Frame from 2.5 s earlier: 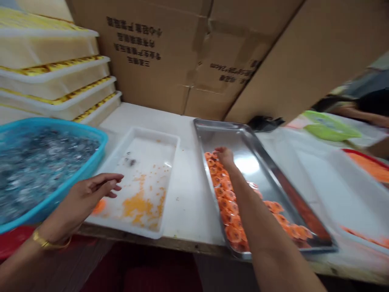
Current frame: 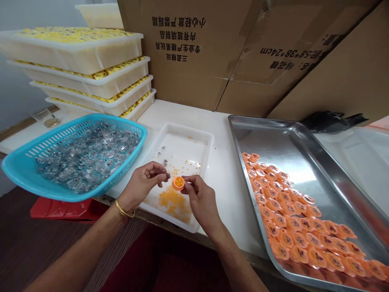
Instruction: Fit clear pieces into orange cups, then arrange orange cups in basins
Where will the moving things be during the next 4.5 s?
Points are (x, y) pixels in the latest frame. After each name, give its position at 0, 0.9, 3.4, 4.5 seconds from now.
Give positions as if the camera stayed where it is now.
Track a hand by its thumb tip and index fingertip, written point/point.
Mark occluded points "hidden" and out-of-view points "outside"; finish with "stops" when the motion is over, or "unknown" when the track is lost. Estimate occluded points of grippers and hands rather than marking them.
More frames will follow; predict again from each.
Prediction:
small clear plastic piece: (167, 175) (183, 181) hidden hidden
left hand: (168, 175)/(166, 172) (186, 179)/(181, 177) (170, 174)/(168, 170) (172, 168)/(170, 163)
right hand: (186, 182)/(182, 180) (188, 182)/(184, 181) outside/(380, 228) (199, 193)/(201, 178)

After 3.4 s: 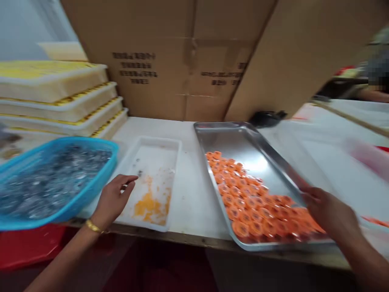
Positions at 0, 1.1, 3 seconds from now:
white plastic tray: (152, 180) (151, 180) (167, 221)
left hand: (134, 181)/(136, 178) (144, 177)/(142, 173) (153, 189)/(159, 191)
right hand: (296, 189)/(290, 188) (168, 195)/(169, 180) outside/(236, 267)

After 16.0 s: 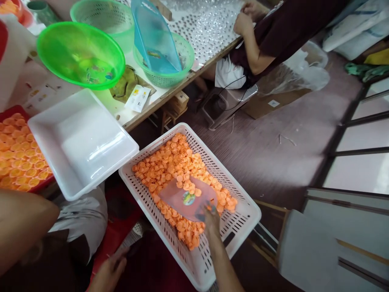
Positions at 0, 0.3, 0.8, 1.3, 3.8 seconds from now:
translucent plastic scoop: hidden (206, 208) (201, 197) (186, 184) (159, 170)
scoopful of orange cups: hidden hidden hidden (175, 181) (156, 143)
left hand: (128, 255)/(131, 248) (150, 180)/(150, 174) (161, 163)/(154, 161) (173, 166)/(165, 162) (89, 166)/(64, 129)

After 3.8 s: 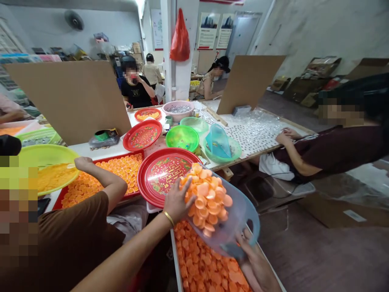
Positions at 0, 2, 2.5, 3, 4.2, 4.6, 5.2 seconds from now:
translucent plastic scoop: (224, 215) (213, 254) (213, 241) (213, 216) hidden (205, 230) (205, 230)
scoopful of orange cups: (207, 199) (169, 171) (169, 171) (169, 171) hidden hidden hidden
scoopful of orange cups: hidden (207, 233) (228, 257) (204, 197) hidden hidden hidden
left hand: (194, 197)/(191, 179) (198, 232)/(192, 223) (215, 266)/(221, 252) (191, 206)/(195, 192) (153, 156)/(155, 155) (165, 152)/(163, 151) (165, 150)/(165, 152)
right hand: (237, 231)/(236, 216) (217, 271)/(215, 267) unknown

